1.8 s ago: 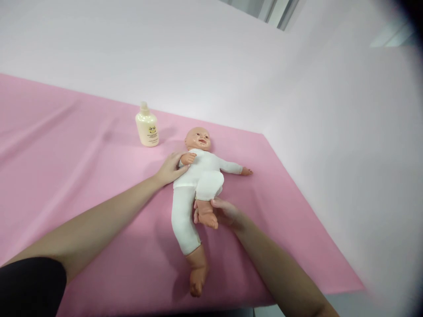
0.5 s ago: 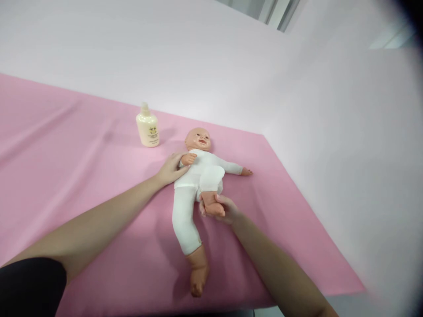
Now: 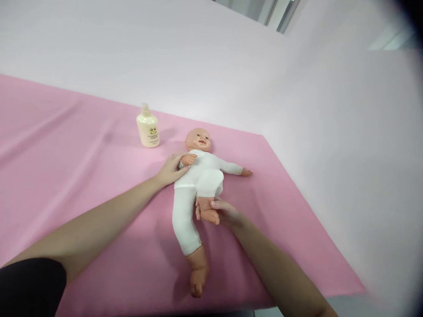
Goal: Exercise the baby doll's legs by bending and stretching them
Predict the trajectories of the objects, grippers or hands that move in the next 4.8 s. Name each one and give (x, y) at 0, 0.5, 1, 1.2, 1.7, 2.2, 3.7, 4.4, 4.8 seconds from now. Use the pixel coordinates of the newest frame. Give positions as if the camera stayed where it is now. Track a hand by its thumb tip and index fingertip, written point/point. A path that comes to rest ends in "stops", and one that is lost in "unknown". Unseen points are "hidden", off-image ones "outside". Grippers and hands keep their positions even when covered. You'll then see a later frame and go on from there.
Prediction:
right hand: (210, 203)/(197, 207) (208, 207)/(195, 209) (207, 213)/(194, 212) (208, 212)/(194, 212) (207, 212)/(194, 212) (207, 214)/(194, 212) stops

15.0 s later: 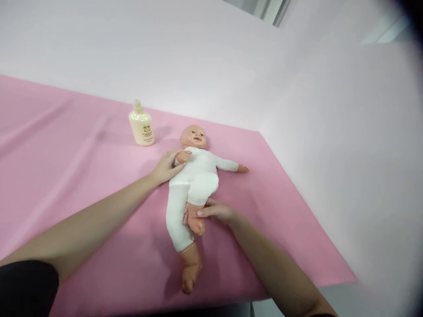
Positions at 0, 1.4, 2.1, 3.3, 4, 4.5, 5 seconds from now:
right hand: (196, 216)/(186, 215) (197, 211)/(185, 217) (197, 212)/(185, 216) (196, 212)/(184, 216) (196, 211)/(184, 216) (206, 194)/(191, 205) unknown

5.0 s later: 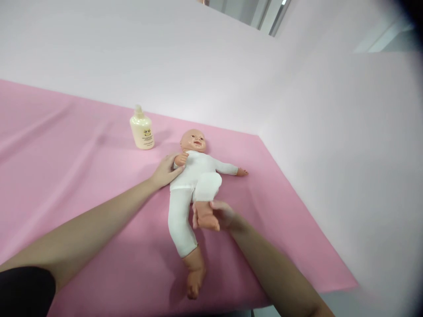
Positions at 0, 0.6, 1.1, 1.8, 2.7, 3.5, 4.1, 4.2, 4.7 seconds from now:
left hand: (184, 166)/(185, 157) (181, 160)/(176, 154) (182, 162)/(179, 153) stops

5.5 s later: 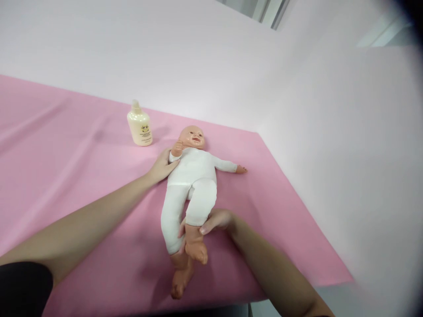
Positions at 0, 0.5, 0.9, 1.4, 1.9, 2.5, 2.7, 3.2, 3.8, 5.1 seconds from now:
right hand: (202, 234)/(180, 241) (202, 234)/(181, 240) (201, 234)/(182, 240) (201, 234)/(182, 240) (201, 233)/(184, 241) (198, 235)/(181, 240) (201, 234)/(183, 240) (200, 235)/(184, 238) (201, 233)/(186, 240) (202, 197)/(192, 213)

